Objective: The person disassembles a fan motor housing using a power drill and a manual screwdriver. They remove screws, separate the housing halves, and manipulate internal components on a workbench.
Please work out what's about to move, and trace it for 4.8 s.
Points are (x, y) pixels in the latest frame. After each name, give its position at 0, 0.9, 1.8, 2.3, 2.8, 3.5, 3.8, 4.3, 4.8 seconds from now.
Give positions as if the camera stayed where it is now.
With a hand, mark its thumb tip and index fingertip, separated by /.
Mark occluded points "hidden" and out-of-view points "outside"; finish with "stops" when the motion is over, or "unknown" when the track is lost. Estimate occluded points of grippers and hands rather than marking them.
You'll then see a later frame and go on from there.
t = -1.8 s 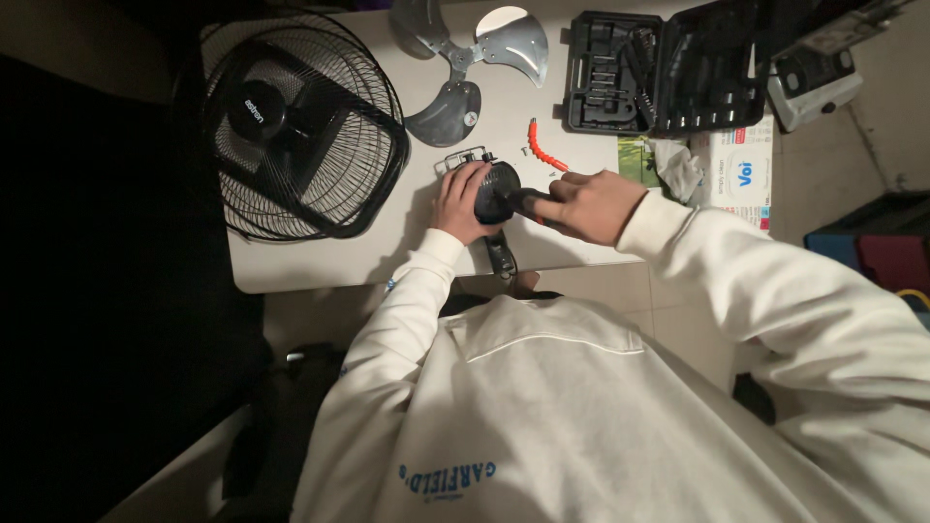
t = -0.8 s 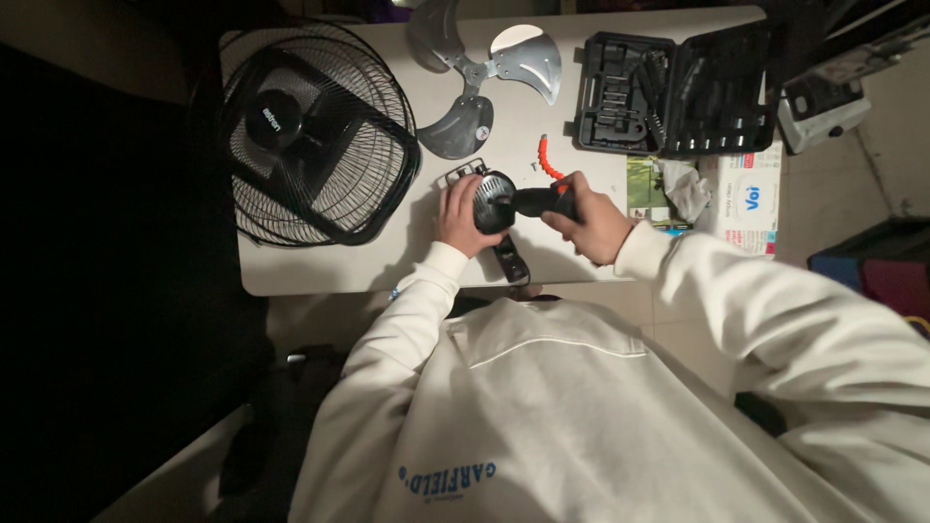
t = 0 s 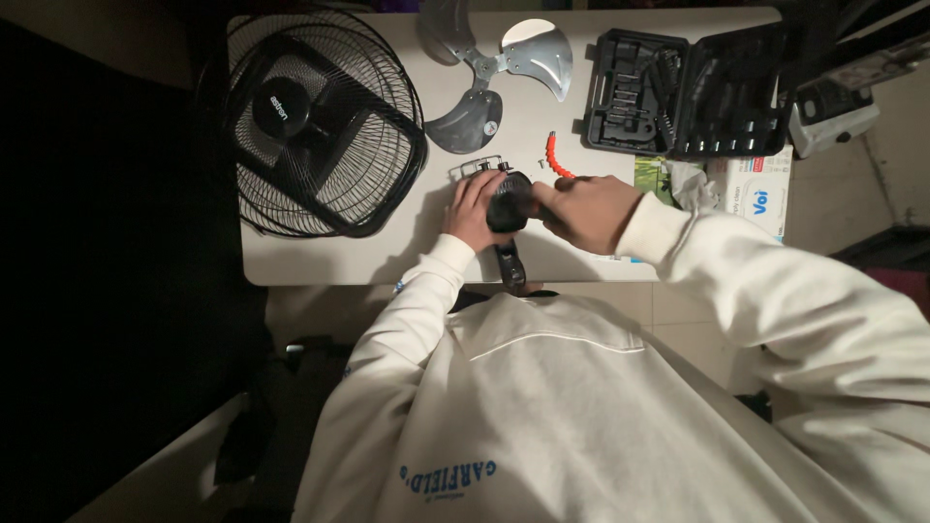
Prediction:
black cordless drill: (543, 206) (574, 214) (568, 237) (540, 214) (604, 198) (577, 214) (568, 212) (549, 209) (553, 207)
left hand: (510, 236)/(503, 176) (521, 231)/(509, 178) (521, 239)/(522, 181) (521, 242)/(516, 185) (514, 236)/(511, 175) (510, 236)/(507, 175) (512, 237)/(511, 176) stops
right hand: (545, 222)/(545, 202) (565, 227)/(583, 202) (557, 210)/(552, 192) (575, 204)/(566, 199) (614, 237)/(600, 177) (584, 236)/(565, 197) (580, 234)/(554, 195) (556, 218)/(544, 197) (552, 227)/(553, 198)

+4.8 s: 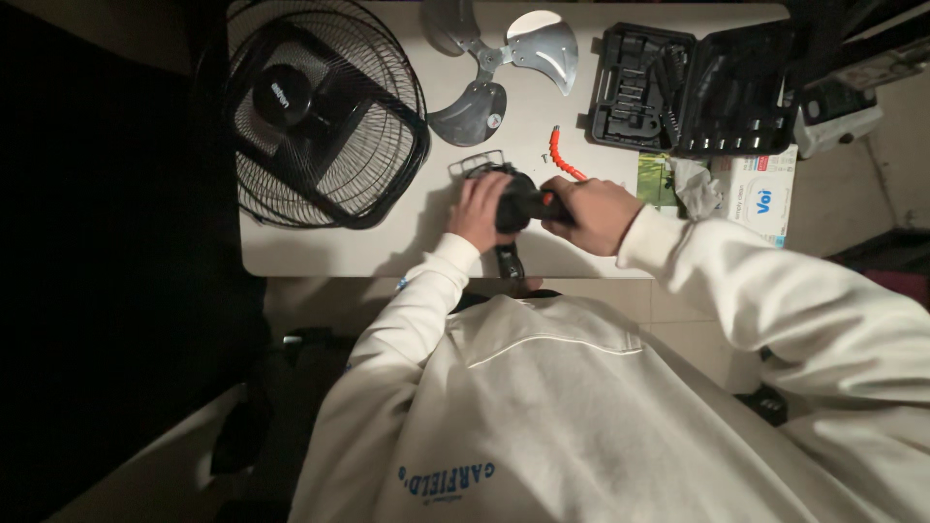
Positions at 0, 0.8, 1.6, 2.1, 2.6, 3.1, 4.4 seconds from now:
black cordless drill: (549, 205) (560, 250) (577, 207) (559, 205) (544, 205) (561, 142) (540, 208)
left hand: (512, 239)/(508, 178) (528, 233)/(516, 182) (510, 227)/(502, 162) stops
right hand: (548, 226)/(550, 195) (571, 215)/(556, 229) (585, 231)/(569, 186) (572, 225)/(544, 187) (555, 219)/(534, 197) (547, 198)/(541, 193) (561, 221)/(541, 200)

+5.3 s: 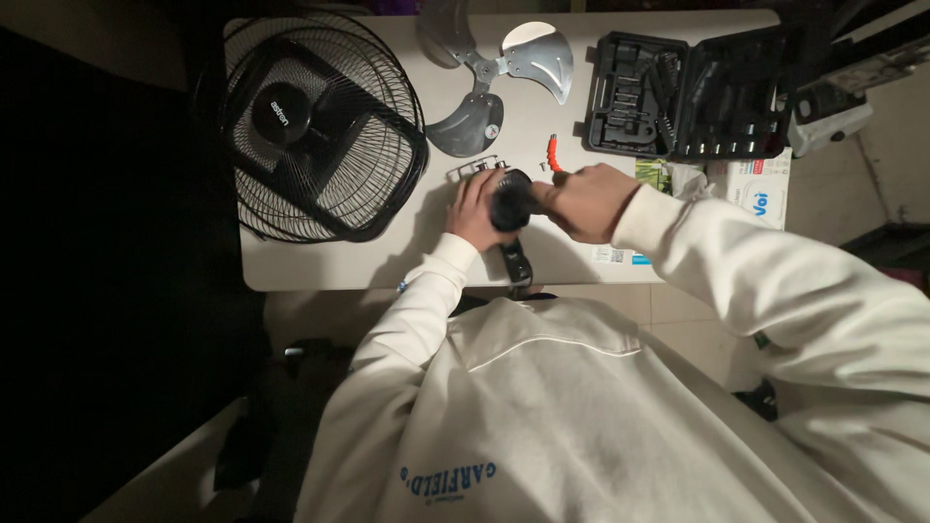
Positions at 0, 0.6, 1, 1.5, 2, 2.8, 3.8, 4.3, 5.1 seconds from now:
black cordless drill: (539, 200) (558, 227) (535, 241) (558, 183) (569, 184) (570, 201) (557, 218) (571, 239) (555, 231)
left hand: (514, 236)/(502, 170) (520, 245)/(514, 180) (520, 226)/(508, 167) (523, 237)/(515, 176) (521, 245)/(513, 181) (521, 246)/(515, 184) (520, 247)/(516, 185) (530, 236)/(516, 177) (524, 235)/(498, 173)
right hand: (556, 215)/(542, 197) (533, 230)/(523, 220) (553, 251)/(534, 213) (546, 209)/(569, 183) (584, 230)/(542, 195) (559, 226)/(552, 208) (537, 222)/(553, 202) (577, 208)/(582, 196) (564, 260)/(544, 250)

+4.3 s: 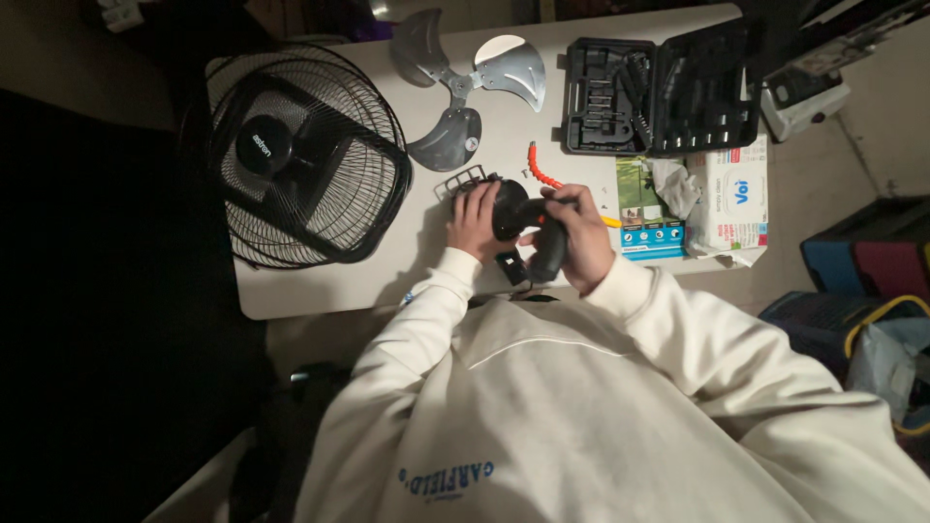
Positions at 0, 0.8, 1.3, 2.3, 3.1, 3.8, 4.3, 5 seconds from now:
yellow screwdriver: (610, 222) (610, 222) (610, 222) (571, 217) (527, 216) (518, 211) stops
right hand: (554, 207)/(558, 195) (555, 260)/(534, 253) (552, 259)/(532, 237) (575, 228)/(571, 209) (541, 232)/(538, 219) (525, 223)/(529, 214) (525, 222)/(515, 205) (528, 218)/(522, 210)

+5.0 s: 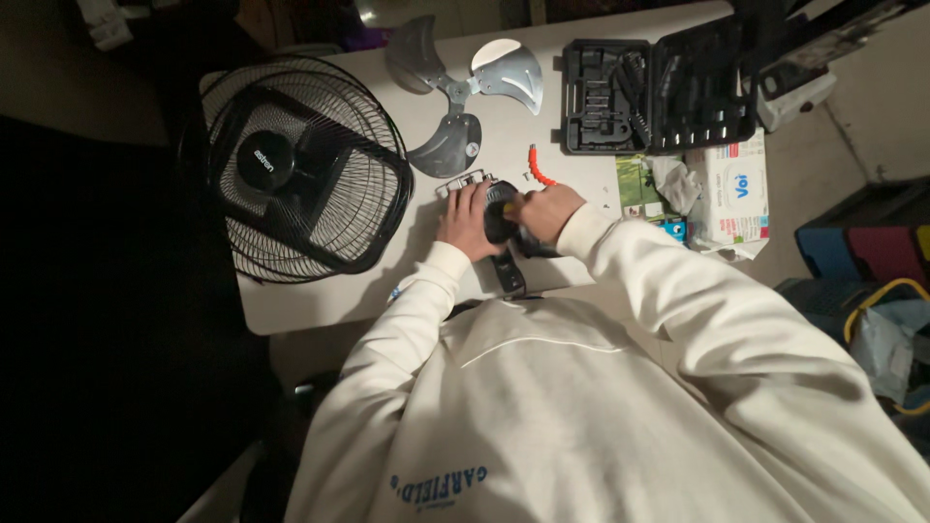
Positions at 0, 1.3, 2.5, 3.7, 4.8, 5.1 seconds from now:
black fan motor housing: (494, 214) (494, 213) (491, 211) (497, 209) (490, 222) (489, 235)
yellow screwdriver: (510, 209) (513, 214) (513, 211) (521, 207) (510, 234) (504, 247)
left hand: (503, 245)/(488, 178) (503, 248)/(487, 181) (500, 238)/(454, 190) (499, 231)/(461, 193) (477, 232)/(447, 195) (470, 249)/(443, 205)
right hand: (522, 217)/(516, 210) (524, 225)/(520, 213) (521, 221)/(518, 208) (535, 215)/(530, 207) (529, 228)/(517, 213) (537, 259)/(525, 241)

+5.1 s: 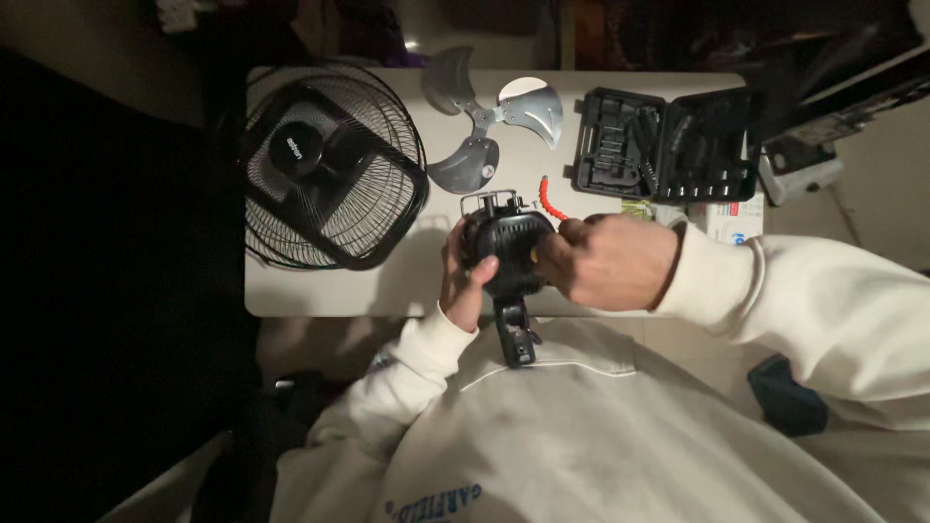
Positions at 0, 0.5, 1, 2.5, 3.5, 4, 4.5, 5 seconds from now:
yellow screwdriver: (535, 256) (538, 271) (541, 290) (549, 302) (589, 291) (578, 299) (555, 292) (561, 298)
left hand: (490, 262)/(466, 219) (502, 288)/(458, 229) (497, 295)/(460, 231) (501, 300)/(460, 222) (488, 293)/(460, 218) (494, 294)/(457, 218) (506, 294)/(458, 217) (509, 298)/(471, 216)
right hand: (562, 273)/(552, 255) (583, 302)/(574, 286) (593, 316)/(581, 295) (602, 329)/(574, 296) (610, 314)/(596, 286) (595, 322)/(589, 292) (604, 325)/(589, 306) (596, 337)/(586, 321)

